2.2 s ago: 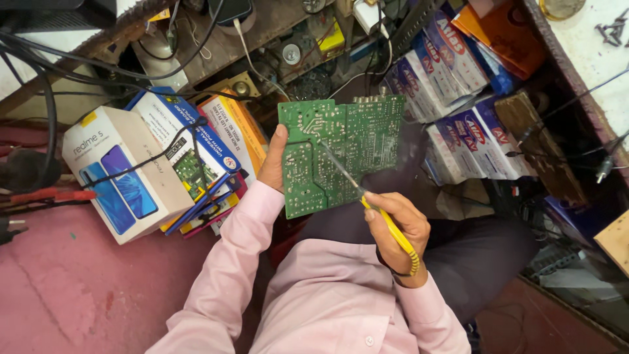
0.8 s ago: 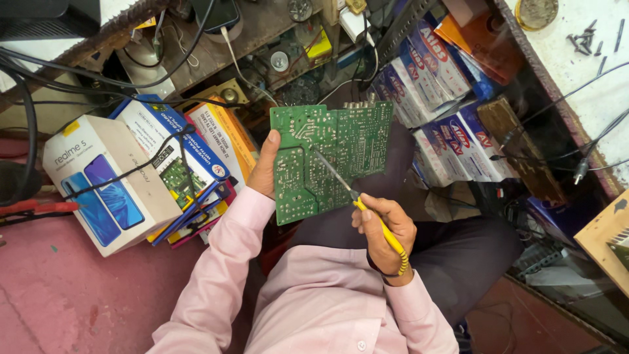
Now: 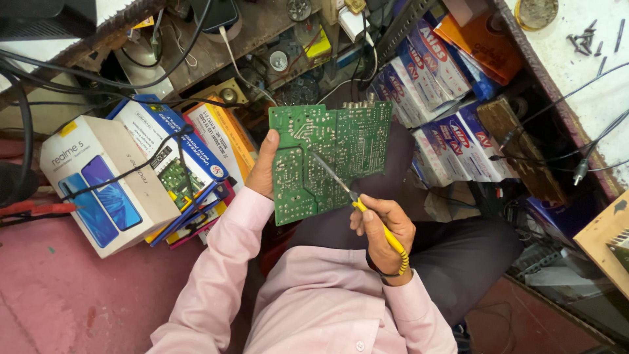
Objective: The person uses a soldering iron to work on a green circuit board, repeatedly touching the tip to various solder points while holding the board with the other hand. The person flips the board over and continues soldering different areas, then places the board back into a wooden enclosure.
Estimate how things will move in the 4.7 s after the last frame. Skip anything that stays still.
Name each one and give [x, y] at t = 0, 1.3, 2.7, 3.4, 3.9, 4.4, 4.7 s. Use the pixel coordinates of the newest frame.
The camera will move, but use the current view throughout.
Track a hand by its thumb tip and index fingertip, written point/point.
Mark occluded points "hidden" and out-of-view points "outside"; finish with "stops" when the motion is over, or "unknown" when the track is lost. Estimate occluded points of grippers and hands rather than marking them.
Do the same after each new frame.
yellow soldering iron: [363, 207] [413, 201] [380, 209] [363, 205] stops
left hand: [272, 130]/[307, 121] [267, 130]/[294, 128] [273, 129]/[302, 136] [272, 129]/[309, 123] stops
right hand: [369, 212]/[365, 198] [435, 205]/[418, 191] [388, 219]/[387, 204] [363, 212]/[364, 197] [368, 210]/[367, 195] stops

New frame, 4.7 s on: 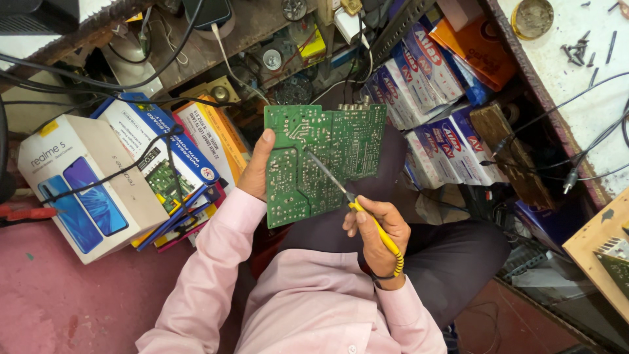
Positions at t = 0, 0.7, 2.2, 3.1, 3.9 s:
yellow soldering iron: [358, 208] [358, 210] [426, 211] [363, 189] [350, 199]
left hand: [267, 130]/[303, 123] [268, 131]/[302, 122] [265, 130]/[288, 135] [265, 127]/[300, 122] [265, 129]/[299, 125]
right hand: [362, 214]/[360, 200] [363, 214]/[361, 200] [443, 217]/[437, 200] [372, 193]/[367, 180] [354, 206]/[353, 190]

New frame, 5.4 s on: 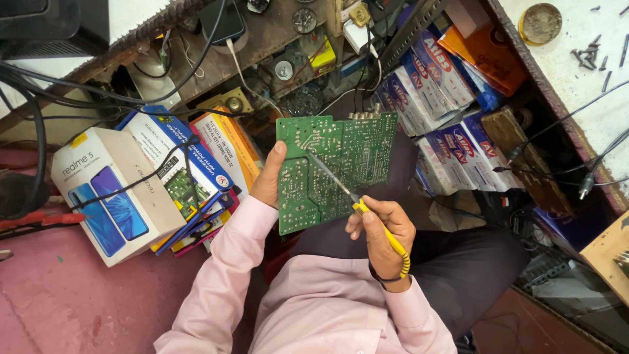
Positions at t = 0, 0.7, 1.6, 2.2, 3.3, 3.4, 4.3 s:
green circuit board: [331, 167] [318, 170] [320, 170] [330, 161] stops
yellow soldering iron: [363, 208] [467, 199] [505, 206] [364, 235] [348, 227] [349, 227] [358, 227]
left hand: [278, 143]/[313, 136] [272, 143]/[295, 140] [274, 141]/[297, 139] [276, 137]/[310, 131] stops
right hand: [369, 215]/[365, 200] [488, 208]/[475, 191] [527, 217]/[514, 202] [366, 240]/[366, 227] [348, 237]/[350, 220] [350, 235]/[351, 219] [361, 234]/[361, 220]

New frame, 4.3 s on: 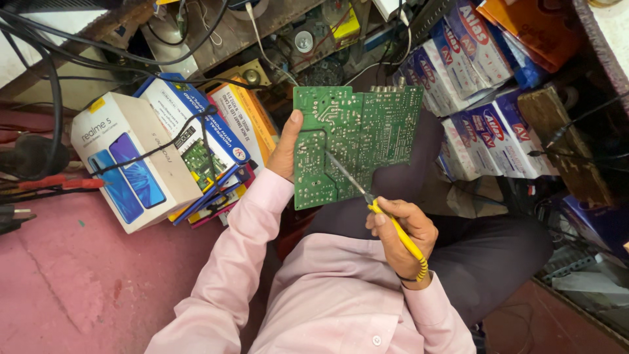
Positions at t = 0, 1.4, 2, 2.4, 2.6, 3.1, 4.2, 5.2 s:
green circuit board: [351, 141] [351, 141] [351, 142] [349, 142] [335, 146] [336, 144] [341, 148] [351, 139]
yellow soldering iron: [377, 208] [362, 226] [362, 225] [402, 220] [508, 201] [603, 157] outside [361, 225]
left hand: [294, 111]/[330, 106] [296, 112]/[336, 109] [296, 112]/[335, 108] [294, 114]/[324, 112] [288, 114]/[310, 112] [294, 111]/[322, 106] [297, 114]/[329, 111] [300, 111]/[337, 108]
right hand: [380, 216]/[381, 202] [364, 230]/[364, 216] [367, 229]/[365, 216] [413, 225]/[407, 213] [529, 214]/[520, 196] [622, 169]/[622, 148] outside [365, 232]/[365, 218]

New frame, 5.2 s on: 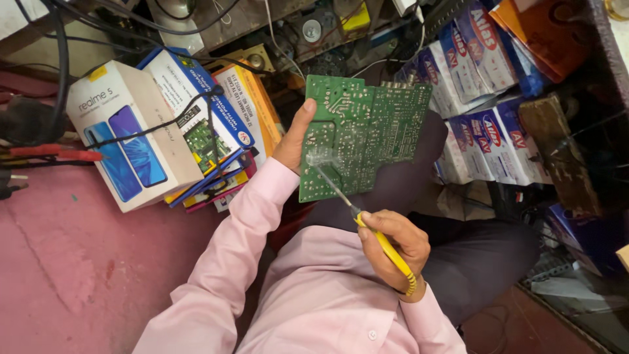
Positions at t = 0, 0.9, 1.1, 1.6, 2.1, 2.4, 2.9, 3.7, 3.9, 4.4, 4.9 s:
green circuit board: [357, 134] [357, 134] [357, 135] [357, 134] [355, 134] [338, 128] [350, 122] [367, 110] stops
yellow soldering iron: [363, 221] [365, 219] [365, 219] [366, 219] [400, 220] [577, 194] [596, 166] [376, 219] stops
left hand: [308, 101]/[345, 102] [310, 100]/[347, 98] [310, 100]/[346, 98] [308, 101]/[345, 100] [303, 103]/[334, 106] [304, 98]/[327, 93] [322, 91]/[346, 87] [332, 81]/[361, 84] stops
right hand: [366, 229]/[368, 215] [368, 225]/[369, 212] [368, 226]/[369, 212] [370, 224]/[370, 211] [415, 225]/[410, 211] [592, 211]/[589, 187] [618, 183]/[617, 162] [378, 226]/[381, 211] [374, 224]/[377, 209] [373, 225]/[377, 210] [379, 224]/[379, 209]

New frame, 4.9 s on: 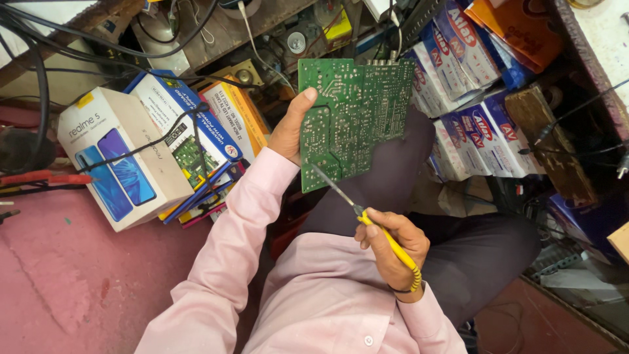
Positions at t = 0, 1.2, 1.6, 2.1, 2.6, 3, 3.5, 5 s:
green circuit board: [349, 118] [349, 118] [342, 122] [338, 126] [341, 127] [342, 127] [349, 118] [352, 118]
yellow soldering iron: [367, 220] [372, 216] [470, 201] [585, 155] outside outside [469, 176] [374, 217]
left hand: [310, 90]/[342, 87] [311, 91]/[344, 88] [305, 94]/[328, 94] [307, 91]/[333, 85] [312, 93]/[339, 88] [314, 92]/[341, 91] [316, 90]/[341, 90] [314, 90]/[348, 91]
right hand: [371, 227]/[370, 212] [385, 220]/[376, 208] [492, 208]/[477, 190] [611, 163]/[600, 143] outside outside [477, 177]/[473, 174] [382, 222]/[378, 209]

